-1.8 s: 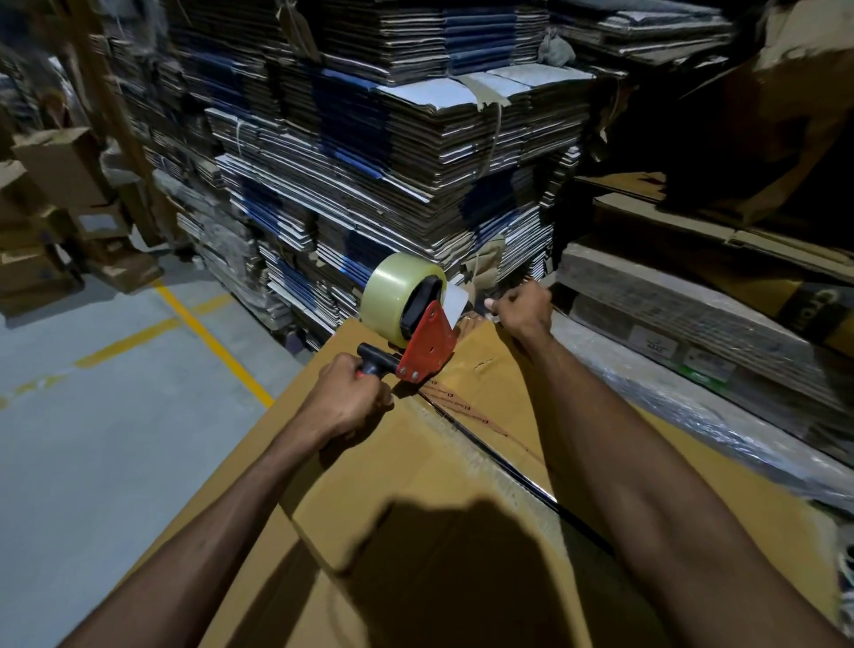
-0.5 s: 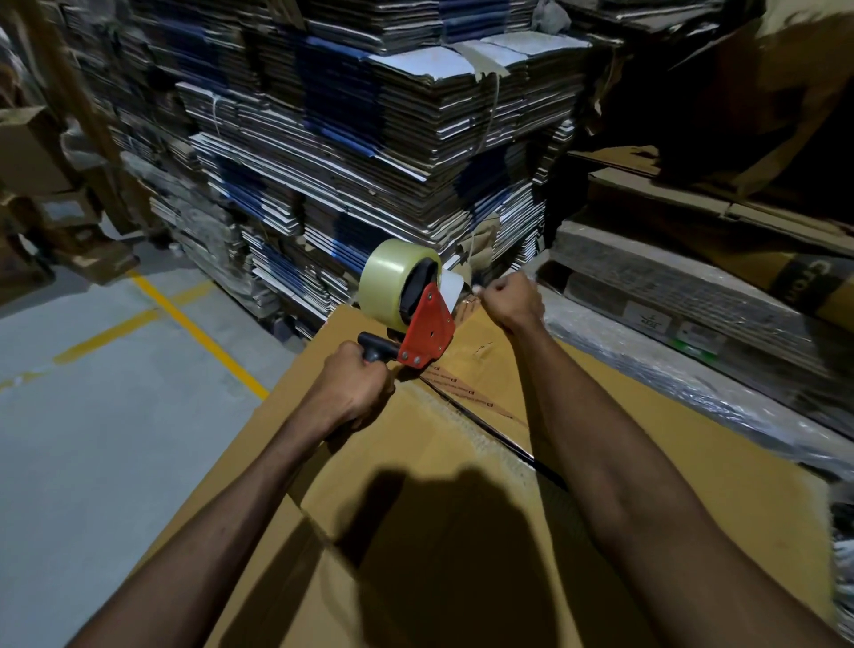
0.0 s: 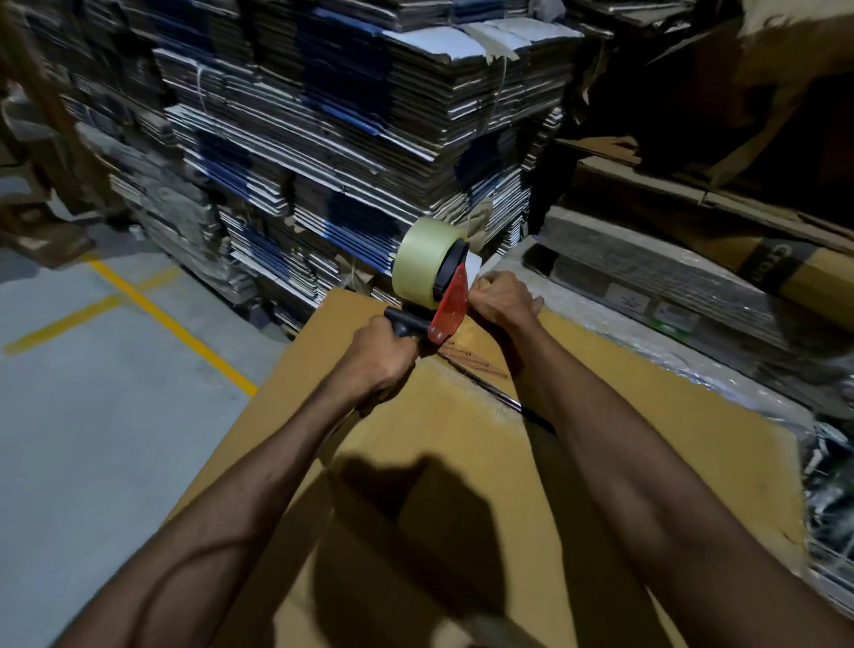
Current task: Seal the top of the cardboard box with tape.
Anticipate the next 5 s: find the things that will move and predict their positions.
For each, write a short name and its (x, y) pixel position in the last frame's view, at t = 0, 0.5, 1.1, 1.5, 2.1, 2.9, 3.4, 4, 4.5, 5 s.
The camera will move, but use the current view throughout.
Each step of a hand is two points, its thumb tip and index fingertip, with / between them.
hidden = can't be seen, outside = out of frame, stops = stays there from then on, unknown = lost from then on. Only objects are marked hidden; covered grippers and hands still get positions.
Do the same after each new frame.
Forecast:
red tape dispenser with clear tape roll: (432, 291) (414, 309) (335, 369) (338, 370) (359, 361) (289, 446) (294, 450) (298, 453) (280, 489) (267, 467)
brown cardboard box with top flaps: (560, 461) (555, 482) (570, 473) (591, 500) (556, 575) (575, 581) stops
left hand: (402, 341)/(406, 346) (377, 367)/(382, 371) (296, 468)/(307, 474) (282, 477)/(286, 481) (282, 469)/(280, 485) (179, 615)/(193, 618) (204, 592)/(202, 598) (216, 584)/(214, 584) (193, 615)/(180, 623) (264, 538)/(264, 551)
right hand: (469, 284)/(477, 291) (463, 287)/(476, 306) (453, 294)/(487, 304) (422, 342)/(423, 324) (338, 519)/(391, 383) (330, 525)/(375, 397) (197, 533)/(324, 403) (200, 545)/(329, 421) (289, 531)/(318, 450) (341, 510)/(351, 446)

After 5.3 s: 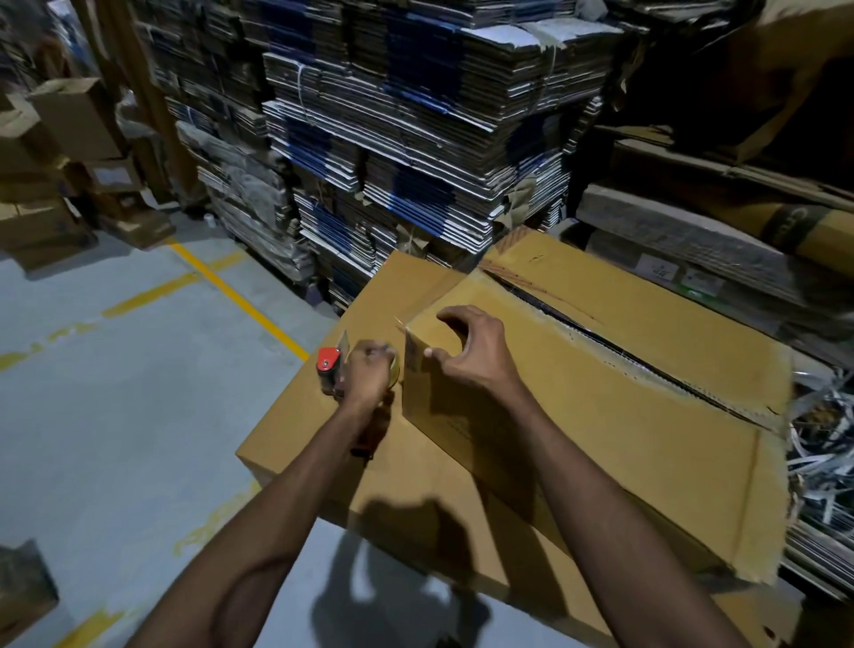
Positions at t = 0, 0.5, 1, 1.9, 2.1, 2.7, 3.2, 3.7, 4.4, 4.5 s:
brown cardboard box with top flaps: (600, 394) (604, 389) (590, 378) (569, 368) (572, 359) (576, 358) (563, 358) stops
left hand: (389, 352)/(389, 346) (413, 294)/(419, 317) (419, 271)/(406, 262) (463, 248)/(449, 272) (467, 250)/(452, 278) (495, 247)/(488, 261) (501, 243)/(494, 259) (497, 244)/(493, 258) (495, 247)/(487, 258) (492, 249)/(487, 259)
right hand: (430, 352)/(444, 317) (421, 321)/(444, 297) (434, 290)/(437, 278) (481, 245)/(492, 267) (494, 244)/(504, 263) (515, 246)/(511, 249) (544, 228)/(547, 248) (549, 230)/(556, 242) (525, 235)/(532, 247) (520, 239)/(525, 245)

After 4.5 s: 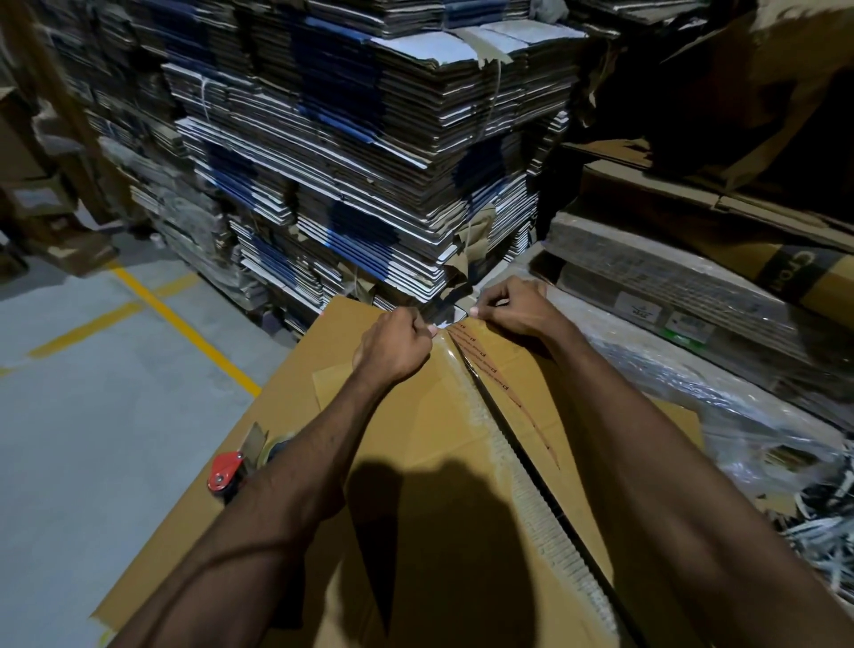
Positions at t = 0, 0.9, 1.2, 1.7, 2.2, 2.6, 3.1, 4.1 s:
brown cardboard box with top flaps: (520, 474) (555, 500) (563, 523) (556, 580) outside outside outside outside
left hand: (427, 325)/(421, 339) (372, 347)/(373, 346) (357, 353)/(357, 367) (413, 484)/(396, 449) outside outside outside outside/(476, 635)
right hand: (465, 309)/(473, 314) (438, 317)/(446, 330) (446, 330)/(442, 319) (538, 477)/(525, 437) outside/(617, 640) outside outside outside

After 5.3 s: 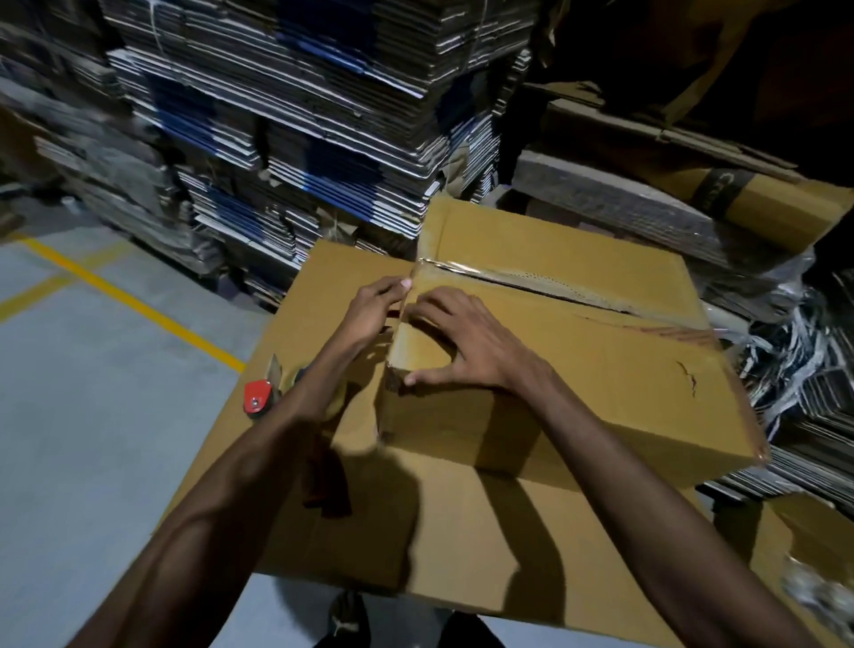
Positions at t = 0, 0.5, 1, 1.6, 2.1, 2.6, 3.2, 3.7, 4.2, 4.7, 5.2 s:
red tape dispenser with clear tape roll: (275, 398) (295, 396) (290, 406) (277, 365) (260, 284) (316, 240) (404, 221) (462, 187) (482, 148) (497, 161) (489, 167)
brown cardboard box with top flaps: (560, 341) (542, 360) (545, 371) (554, 379) (566, 390) (547, 376) stops
left hand: (408, 284)/(414, 285) (335, 404)/(315, 379) (317, 461)/(301, 460) (306, 415)/(311, 419) (313, 304)/(314, 309) (375, 258)/(346, 282) (454, 249)/(419, 261) (518, 235)/(507, 234) (520, 213)/(518, 211) (513, 225)/(508, 223) (494, 225)/(492, 227)
right hand: (406, 371)/(407, 312) (354, 308)/(362, 273) (337, 297)/(363, 260) (341, 310)/(374, 272) (357, 322)/(389, 295) (422, 214)/(404, 192) (509, 214)/(500, 198) (572, 238)/(550, 244) (555, 213)/(518, 247) (547, 222)/(535, 226) (529, 191)/(539, 172)

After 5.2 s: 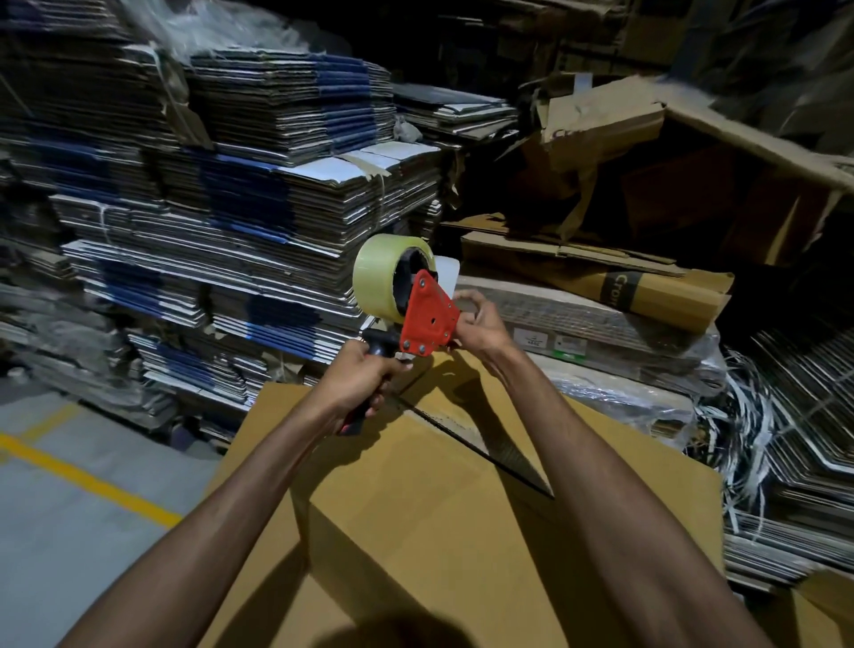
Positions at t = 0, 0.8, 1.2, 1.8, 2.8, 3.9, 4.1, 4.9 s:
red tape dispenser with clear tape roll: (406, 306) (380, 344) (387, 342) (389, 348) (382, 347) (328, 388) (315, 397) (318, 397)
brown cardboard box with top flaps: (507, 501) (507, 501) (507, 501) (507, 501) (503, 494) (509, 492) (508, 493) (508, 525)
left hand: (405, 368)/(402, 370) (365, 400)/(362, 403) (379, 390)/(370, 396) (379, 392)/(368, 391) (363, 389)/(371, 403) (291, 445)/(296, 451) (277, 460)/(286, 464) (280, 449)/(289, 470)
right hand: (439, 327)/(446, 309) (448, 312)/(459, 300) (449, 319)/(459, 312) (453, 344)/(451, 342) (414, 350)/(446, 353) (414, 354)/(448, 353) (410, 356)/(447, 355) (337, 447)/(354, 411)

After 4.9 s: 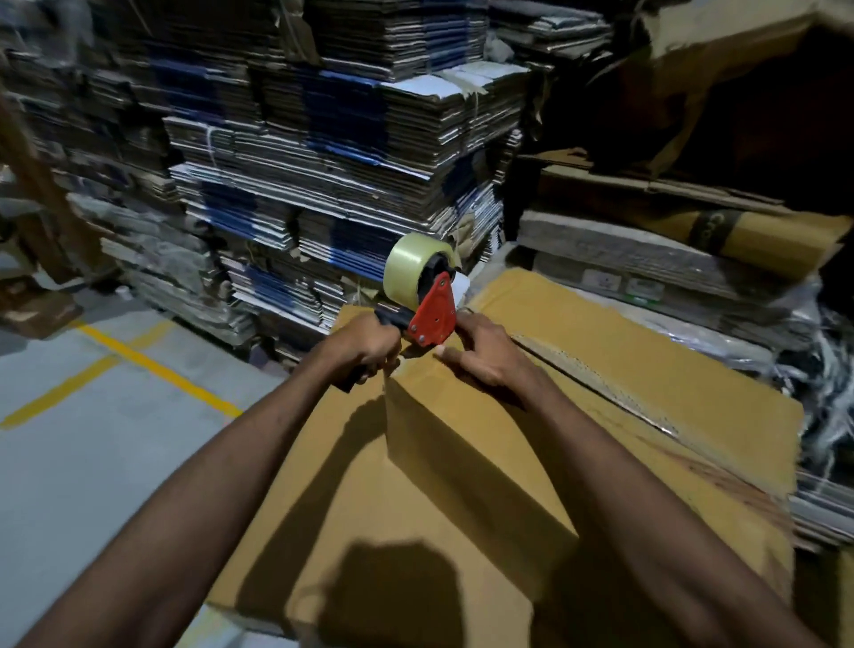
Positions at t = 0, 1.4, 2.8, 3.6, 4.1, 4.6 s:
red tape dispenser with clear tape roll: (422, 298) (394, 318) (336, 384) (323, 424) (336, 430) (335, 447)
brown cardboard box with top flaps: (587, 428) (590, 455) (583, 452) stops
left hand: (388, 340)/(395, 357) (360, 360)/(363, 376) (312, 436)/(305, 436) (294, 464)/(283, 468) (344, 460)/(345, 467) (371, 376)/(380, 372)
right hand: (433, 346)/(445, 320) (401, 394)/(457, 313) (316, 382)/(387, 336) (377, 404)/(389, 365) (403, 403)/(390, 367) (398, 404)/(389, 367)

